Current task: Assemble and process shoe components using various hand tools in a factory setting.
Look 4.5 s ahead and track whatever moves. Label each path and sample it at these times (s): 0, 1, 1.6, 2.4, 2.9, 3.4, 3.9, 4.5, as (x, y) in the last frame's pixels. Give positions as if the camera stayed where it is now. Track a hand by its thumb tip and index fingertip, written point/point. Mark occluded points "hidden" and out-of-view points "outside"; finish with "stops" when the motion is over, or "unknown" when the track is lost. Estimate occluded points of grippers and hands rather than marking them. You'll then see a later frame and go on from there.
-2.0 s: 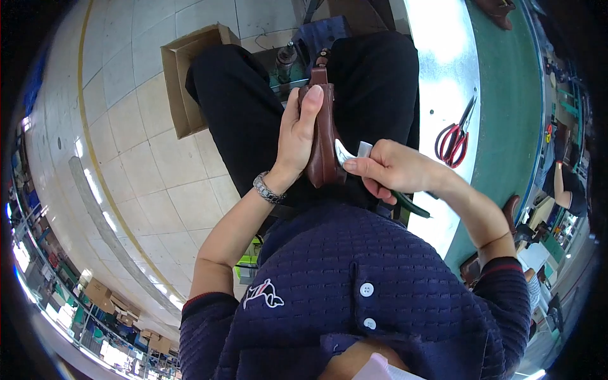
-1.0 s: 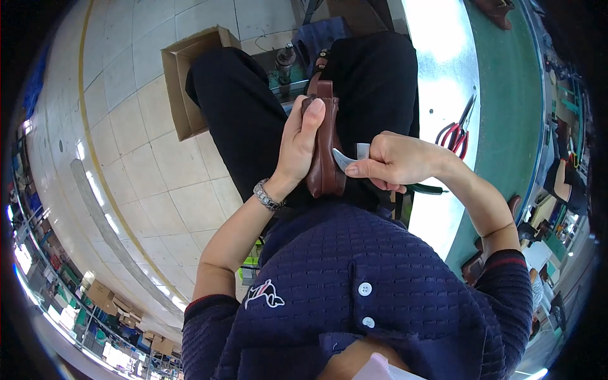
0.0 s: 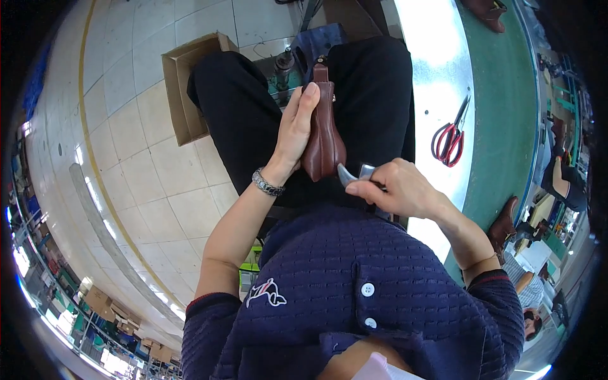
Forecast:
brown leather ankle boot: (323, 130) (319, 125) (324, 139) (315, 134) (352, 47) (440, 27) (467, 50) (466, 74)
green-handled lasting pliers: (375, 183) (430, 110) (438, 109) stops
left hand: (309, 86)/(323, 97) (294, 80)/(325, 91) (316, 97)/(326, 106) (277, 93)/(312, 94) outside/(360, 16) outside/(458, 8) (501, 27)/(489, 21) (503, 80)/(469, 11)
right hand: (348, 185)/(376, 200) (415, 95)/(422, 98) (334, 147)/(333, 132) (320, 184)/(333, 138) (351, 138)/(396, 49) (432, 93)/(491, 51) (457, 94)/(492, 65) (485, 107)/(480, 85)

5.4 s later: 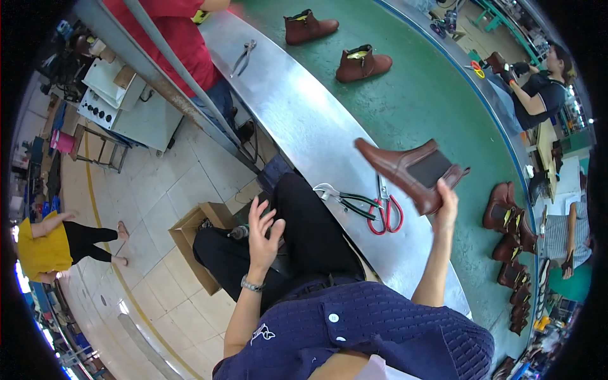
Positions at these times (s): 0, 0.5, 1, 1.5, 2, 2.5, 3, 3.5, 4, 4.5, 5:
brown leather ankle boot: (414, 173) (440, 160) stops
brown leather ankle boot: (362, 65) (362, 65) (368, 70) (339, 126) (265, 247) (265, 252) (269, 271) (271, 277) (264, 261) (248, 275) (247, 268)
left hand: (282, 221)/(257, 198) (283, 232)/(271, 218) (267, 253)/(258, 245) (295, 227)/(270, 180) (287, 280)/(245, 220) (288, 287)/(252, 234) (267, 266)/(257, 237) (265, 263)/(261, 259) (239, 250)/(248, 245) (234, 274)/(227, 252) (231, 259)/(231, 246)
right hand: (441, 181)/(435, 180) (435, 115)/(440, 110) (343, 69)/(349, 63) (352, 78)/(353, 89) (232, 216)/(240, 218) (265, 258)/(249, 215) (275, 281)/(256, 238) (272, 293)/(264, 249) (290, 298)/(271, 250) (244, 283)/(245, 242) (311, 214)/(314, 193)

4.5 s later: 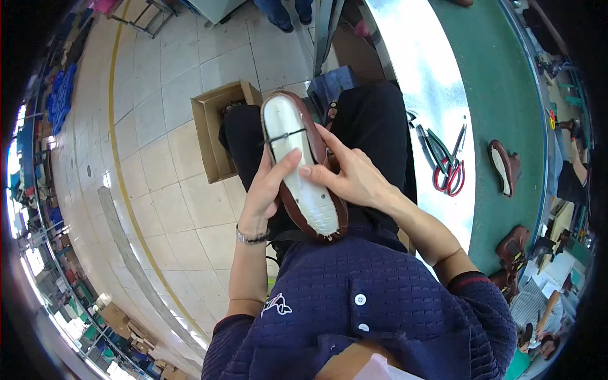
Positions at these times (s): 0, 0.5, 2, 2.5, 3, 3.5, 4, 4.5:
brown leather ankle boot: (304, 166) (299, 158) (323, 155) stops
green-handled lasting pliers: (430, 146) (430, 146) (334, 120) (334, 117) (352, 137) (333, 122) (328, 111) (301, 84)
left hand: (297, 156)/(284, 129) (292, 138)/(288, 126) (301, 97)/(309, 84) (295, 101)/(297, 89) (298, 101)/(290, 86) (287, 107)/(287, 97) (289, 111)/(290, 100) (295, 112)/(297, 98)
right hand: (304, 173)/(318, 126) (396, 135)/(406, 116) (338, 128)/(333, 100) (345, 133)/(332, 99) (364, 163)/(350, 113) (335, 128)/(326, 98) (347, 129)/(331, 96) (327, 101)/(303, 58)

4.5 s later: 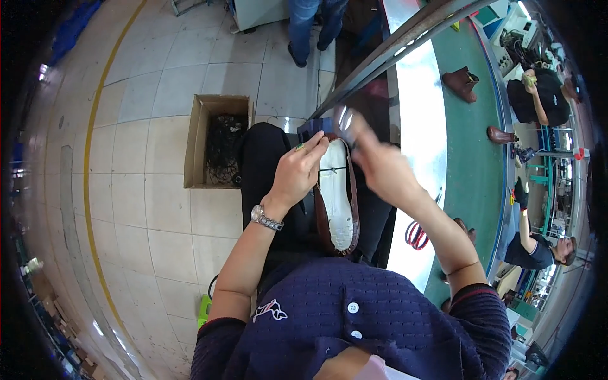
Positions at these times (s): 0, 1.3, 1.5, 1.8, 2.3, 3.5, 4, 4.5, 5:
brown leather ankle boot: (336, 195) (342, 198) (336, 201) (345, 180) (344, 191) (323, 216) (300, 214) (319, 212) (308, 218)
green-handled lasting pliers: (353, 138) (357, 153) (338, 158) (378, 157) (378, 183) (360, 222) (413, 196) (422, 197) (422, 197)
left hand: (320, 153)/(326, 142) (327, 159)/(313, 139) (325, 160)/(309, 135) (336, 181)/(314, 158) (346, 252)/(327, 182) (320, 266)/(302, 192) (296, 199)/(295, 185) (328, 202)/(310, 178) (319, 222)/(285, 188)
right hand: (357, 155)/(355, 114) (363, 162)/(359, 120) (349, 168)/(340, 133) (365, 163)/(370, 133) (354, 221)/(362, 178) (335, 244)/(343, 216) (412, 200)/(419, 186) (330, 223)/(340, 195) (331, 229)/(328, 208)

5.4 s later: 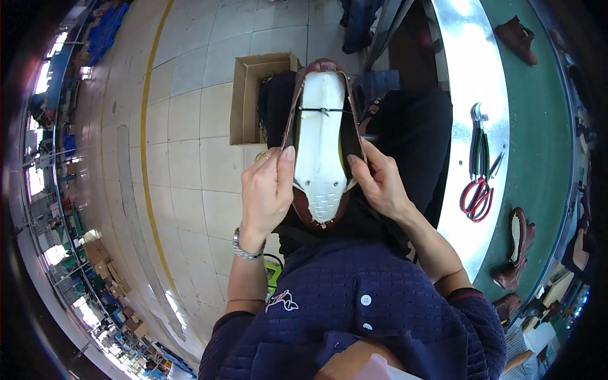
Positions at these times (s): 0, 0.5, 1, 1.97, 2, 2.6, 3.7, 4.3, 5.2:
brown leather ankle boot: (321, 142) (286, 113) (330, 110) (386, 188) (385, 189) (362, 157) (357, 164) (365, 144) (358, 165)
green-handled lasting pliers: (478, 142) (478, 142) (478, 142) (478, 142) (478, 142) (478, 142) (470, 148) (385, 185) (405, 204)
left hand: (291, 152)/(287, 165) (263, 160)/(272, 175) (254, 166)/(294, 143) (397, 201)/(389, 158) (396, 202)/(389, 158) (353, 146)/(367, 112) (369, 131)/(368, 129) (378, 105)/(378, 108) (372, 130)/(370, 129)
right hand: (350, 159)/(344, 138) (312, 167)/(330, 115) (354, 174)/(366, 132) (404, 218)/(410, 202) (403, 219)/(410, 204) (358, 210)/(382, 151) (468, 151)/(466, 136) (379, 182)/(377, 158) (398, 190)/(394, 217)

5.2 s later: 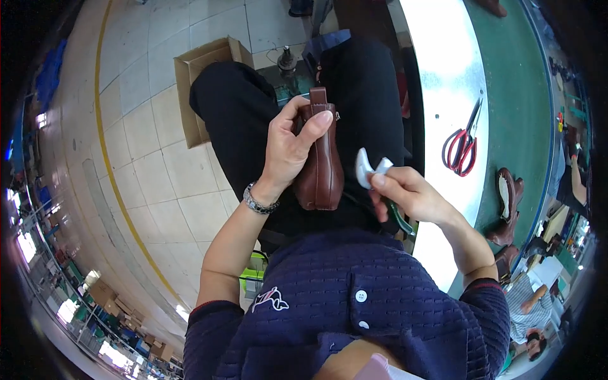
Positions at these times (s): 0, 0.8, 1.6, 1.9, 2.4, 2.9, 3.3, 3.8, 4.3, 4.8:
brown leather ankle boot: (319, 157) (328, 173) (328, 142) (328, 144) (322, 143) (318, 160) (317, 171) (310, 150) (324, 138) (281, 113)
green-handled lasting pliers: (385, 191) (379, 210) (446, 105) stops
left hand: (327, 112)/(326, 109) (342, 132)/(321, 143) (319, 110)/(324, 88) (345, 213)/(294, 100) (340, 189)/(303, 121) (326, 156)/(306, 105) (326, 152)/(311, 135) (307, 125)/(307, 115) (330, 198)/(306, 113) (285, 81)/(287, 76)
right hand: (373, 176)/(374, 204) (347, 212)/(383, 226) (448, 102)/(447, 83) (325, 113)/(323, 89) (305, 95)/(310, 98) (330, 188)/(328, 102) (321, 196)/(319, 127) (328, 184)/(330, 105) (342, 143)/(342, 97) (406, 76)/(417, 53)

